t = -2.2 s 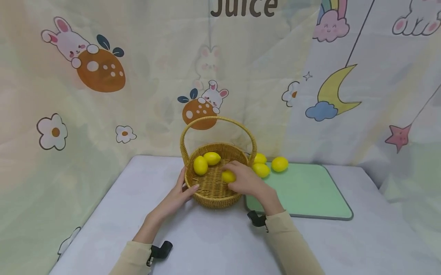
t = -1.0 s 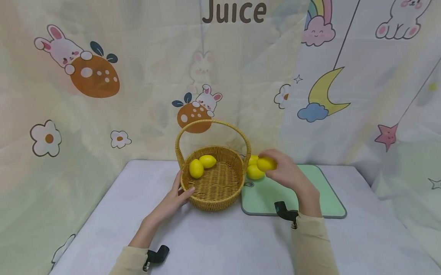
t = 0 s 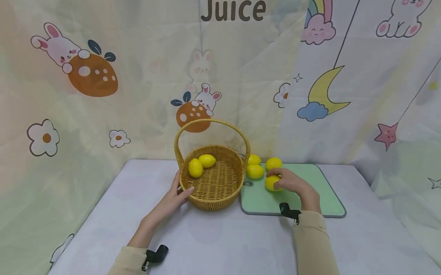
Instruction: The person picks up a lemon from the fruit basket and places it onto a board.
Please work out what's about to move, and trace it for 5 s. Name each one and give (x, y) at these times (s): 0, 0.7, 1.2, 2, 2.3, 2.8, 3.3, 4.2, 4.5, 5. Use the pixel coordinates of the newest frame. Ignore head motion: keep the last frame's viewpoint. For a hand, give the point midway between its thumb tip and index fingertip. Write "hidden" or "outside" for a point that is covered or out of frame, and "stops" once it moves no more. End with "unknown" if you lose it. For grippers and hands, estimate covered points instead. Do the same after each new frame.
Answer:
right hand: (273, 183) (280, 177) (280, 174) (275, 170) (269, 168) (254, 168) (237, 171) (211, 178) (203, 176) (195, 171)

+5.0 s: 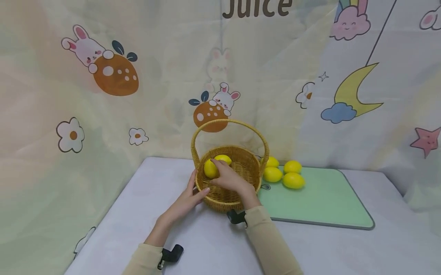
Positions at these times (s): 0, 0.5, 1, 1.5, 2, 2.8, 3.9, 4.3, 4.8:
yellow lemon: (211, 169) (208, 177) (208, 188) (210, 186) (218, 182) (234, 172) (265, 177) (271, 187) (268, 191)
right hand: (211, 171) (206, 176) (204, 188) (209, 187) (217, 183) (233, 175) (266, 178) (274, 187) (272, 190)

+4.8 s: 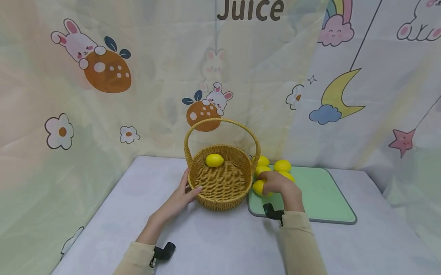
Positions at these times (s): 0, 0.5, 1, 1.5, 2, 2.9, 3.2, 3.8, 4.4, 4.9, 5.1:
yellow lemon: (214, 160) (214, 160) (214, 160) (214, 160) (214, 160) (214, 160) (214, 160) (211, 161) (211, 171) (218, 177) (221, 176)
right hand: (264, 187) (265, 182) (260, 178) (247, 171) (228, 170) (219, 162) (215, 160) (211, 163) (208, 170) (214, 178) (217, 178)

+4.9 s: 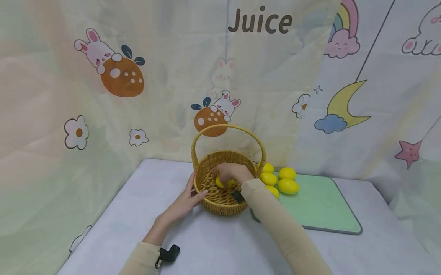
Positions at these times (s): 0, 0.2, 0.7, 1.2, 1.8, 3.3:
yellow lemon: (224, 181) (227, 180) (230, 177) (242, 183) (266, 190) (290, 199)
right hand: (219, 182) (222, 182) (229, 179) (242, 185) (265, 191) (293, 198)

